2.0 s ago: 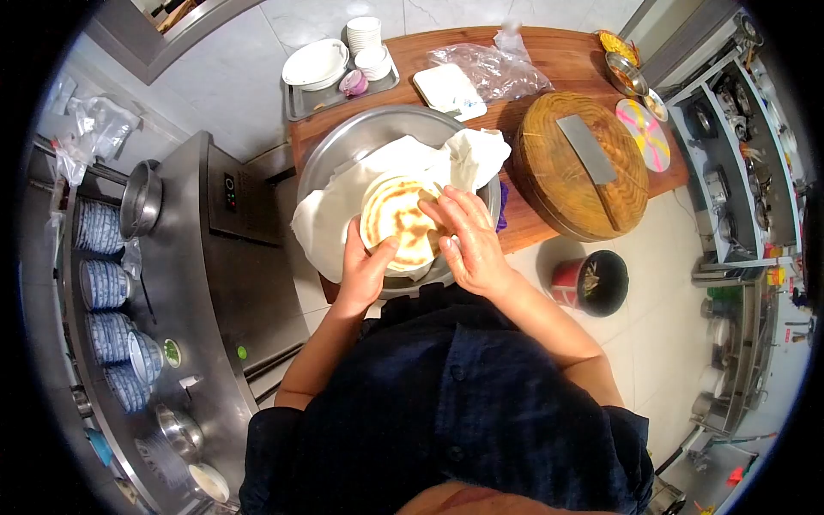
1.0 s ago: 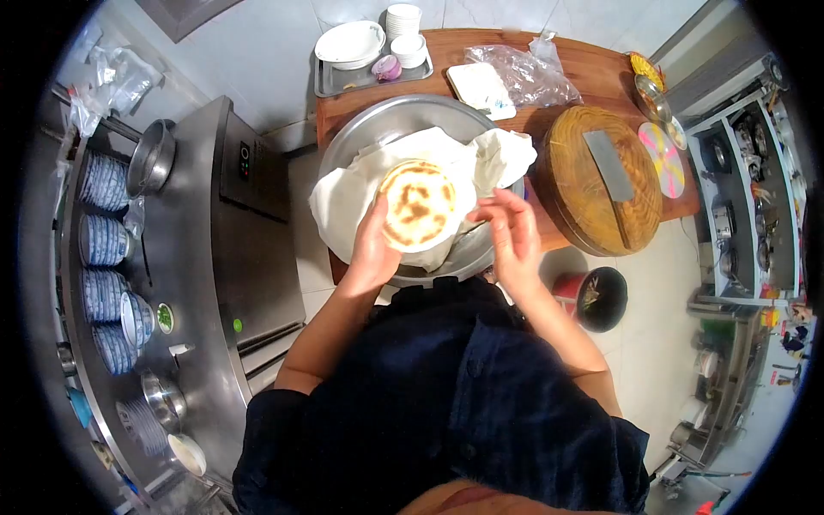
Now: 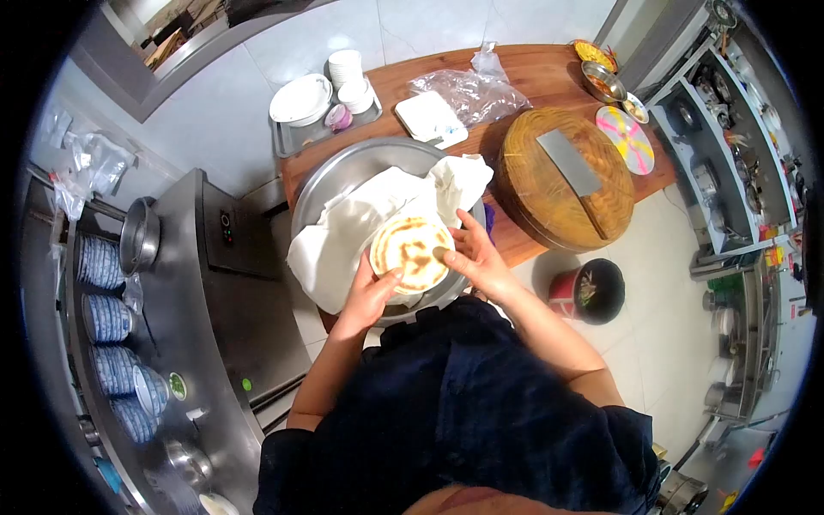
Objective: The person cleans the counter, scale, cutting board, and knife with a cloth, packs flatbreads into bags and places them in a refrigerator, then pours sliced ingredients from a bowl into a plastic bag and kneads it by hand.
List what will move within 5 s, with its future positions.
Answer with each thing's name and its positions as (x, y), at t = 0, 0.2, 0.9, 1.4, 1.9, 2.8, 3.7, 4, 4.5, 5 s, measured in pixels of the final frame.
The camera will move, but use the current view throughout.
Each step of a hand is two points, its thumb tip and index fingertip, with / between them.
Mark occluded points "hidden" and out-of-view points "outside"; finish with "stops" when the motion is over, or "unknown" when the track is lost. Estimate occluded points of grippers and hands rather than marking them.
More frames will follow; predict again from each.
stack of round flatbreads: (412, 252) (425, 251) (559, 184) (582, 159) (610, 151) (554, 147) (536, 166) (542, 174) (555, 194) (486, 194)
clear plastic bag: (470, 95) (470, 95) (479, 88) (521, 80) (535, 124) (524, 143) (522, 168) (568, 154) (539, 201) (513, 206)
left hand: (400, 269)/(391, 240) (413, 265)/(405, 237) (438, 100)/(426, 100) (484, 87)/(496, 86) (520, 148)/(511, 123) (541, 139)/(517, 126) (535, 175)/(524, 157) (553, 180)/(557, 152) (545, 198)/(548, 169) (467, 185)/(473, 159)
right hand: (447, 253)/(459, 212) (443, 251)/(453, 209) (576, 185)/(573, 169) (598, 159)/(595, 151) (623, 155)/(624, 143) (563, 147)/(565, 137) (567, 163)/(564, 148) (554, 180)/(548, 126) (532, 162)/(533, 163) (607, 201)/(552, 149)

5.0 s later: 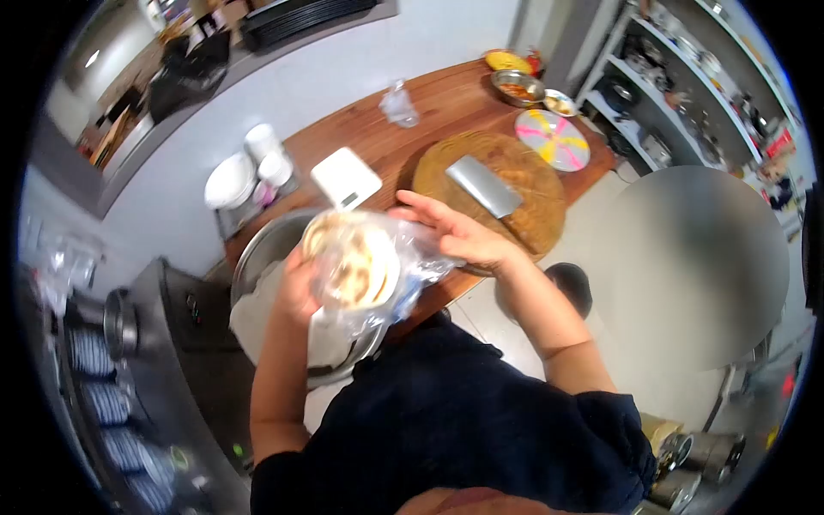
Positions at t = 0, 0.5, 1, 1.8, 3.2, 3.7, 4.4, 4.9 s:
stack of round flatbreads: (352, 261) (298, 346) (413, 493) (308, 504) outside outside hidden hidden
clear plastic bag: (373, 268) (333, 328) (404, 491) (306, 505) outside outside hidden hidden
left hand: (329, 259)/(335, 231) (298, 357)/(275, 348) (419, 509)/(383, 502) outside outside outside outside outside
right hand: (448, 245)/(404, 199) (399, 264)/(399, 267) (364, 476)/(355, 475) (311, 504)/(308, 497) outside outside outside outside

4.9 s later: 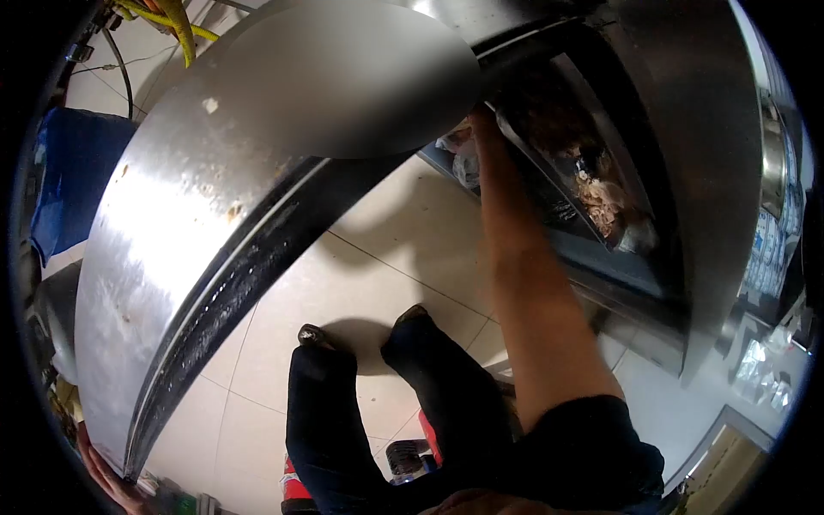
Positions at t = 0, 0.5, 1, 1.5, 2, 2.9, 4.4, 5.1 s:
white cloth: (584, 509) (584, 509) (584, 509) (584, 509) (584, 509) outside (691, 502) outside
large steel basin: (575, 512) (575, 512) (575, 512) (575, 512) (575, 512) (575, 512) outside outside
stainless steel refrigerator door: (257, 193) (244, 208) (266, 285) (593, 368) (677, 342) hidden hidden hidden
right hand: (480, 91)/(484, 95) (487, 89)/(485, 95) (466, 290)/(466, 286) (572, 440)/(563, 436) (560, 485)/(552, 478) outside outside outside

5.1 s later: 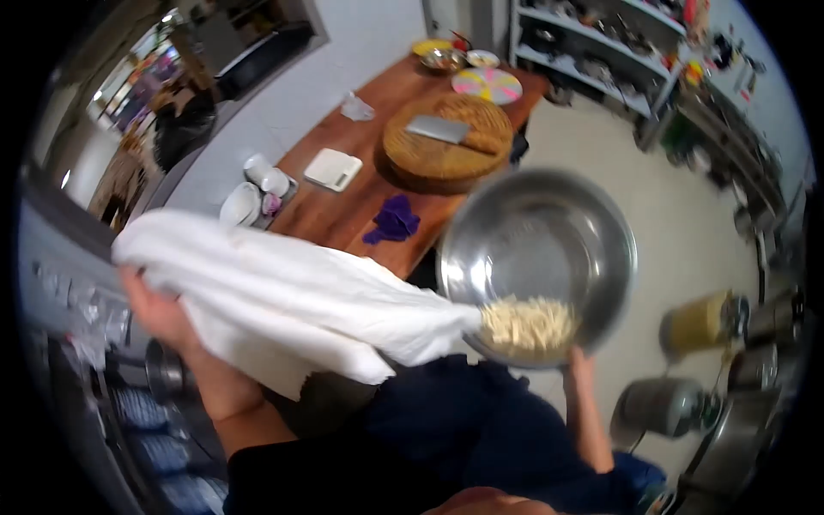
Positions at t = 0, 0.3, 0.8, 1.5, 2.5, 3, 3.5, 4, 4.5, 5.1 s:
white cloth: (296, 303) (329, 230) (247, 246) (372, 358) outside (551, 284) (551, 34) (286, 125) stops
large steel basin: (536, 267) (548, 275) (530, 261) (493, 267) (506, 241) (506, 241) (506, 241) (506, 241) (506, 241) (428, 197)
black plastic bag: (184, 129) (184, 129) (184, 129) (184, 129) (184, 129) (184, 129) (184, 129) (196, 88) (137, 71) (234, 198)
left hand: (141, 265)/(140, 246) (170, 204)/(175, 192) (154, 228)/(164, 216) (424, 428)/(433, 417) outside (348, 452)/(349, 428) (122, 112)/(107, 88) (158, 66)/(150, 55) unknown
right hand: (571, 348)/(572, 336) (576, 352)/(578, 341) (585, 336)/(577, 330) (590, 292)/(584, 292) outside/(544, 479) (642, 222)/(605, 210) (626, 71)/(631, 65) (589, 336)/(617, 304) (509, 348)/(522, 340) (445, 304)/(446, 298)

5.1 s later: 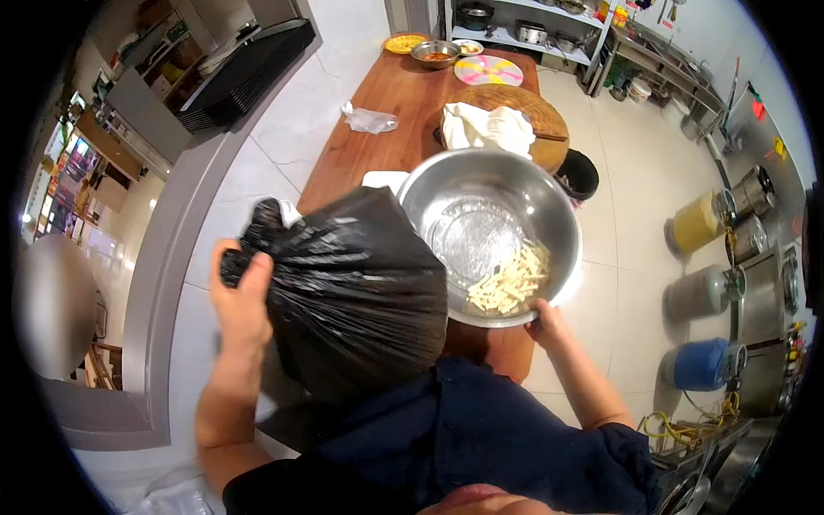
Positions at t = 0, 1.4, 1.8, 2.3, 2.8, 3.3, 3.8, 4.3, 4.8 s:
large steel basin: (488, 237) (495, 264) (480, 253) (399, 234) (398, 228) stops
black plastic bag: (354, 294) (395, 308) (389, 320) (389, 324) (398, 318) (397, 317) (399, 308) stops
left hand: (268, 256)/(250, 248) (375, 327)/(375, 317) (353, 354)/(353, 344) (366, 351)/(364, 342) (370, 334)/(374, 326) (361, 327)/(375, 331) (384, 328)/(385, 322) stops
right hand: (530, 302)/(526, 297) (530, 329)/(528, 330) (515, 322)/(515, 322) (445, 277)/(445, 276) (427, 266)/(425, 265) (407, 318)/(407, 307) (391, 325)/(394, 307) stops

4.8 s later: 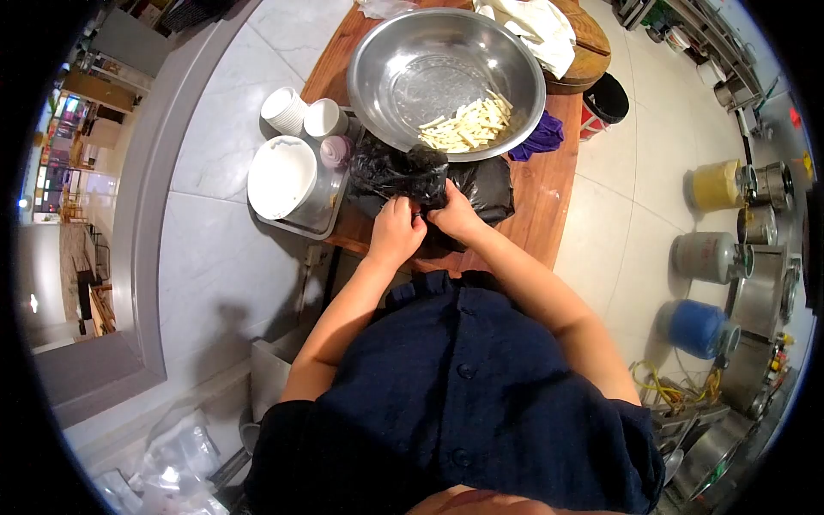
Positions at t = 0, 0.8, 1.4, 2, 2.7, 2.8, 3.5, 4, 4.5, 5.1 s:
black plastic bag: (434, 193) (433, 194) (414, 190) (406, 203) (410, 206) (409, 210) (417, 220) (424, 214) (415, 209) (436, 207)
left hand: (416, 218)/(412, 204) (408, 210)/(403, 196) (409, 203)/(406, 198) (407, 197)/(400, 189) (415, 195)/(407, 192) (415, 196)/(407, 192) (407, 198)/(402, 197) (419, 206)/(413, 200) (366, 201)/(359, 178) (409, 209)/(403, 193)
right hand: (427, 212)/(430, 186) (428, 212)/(430, 207) (421, 213)/(417, 203) (425, 210)/(425, 205) (433, 207)/(430, 202) (429, 208)/(426, 205) (446, 208)/(440, 201) (478, 202)/(469, 190) (462, 207)/(455, 200) (471, 221)/(463, 211)

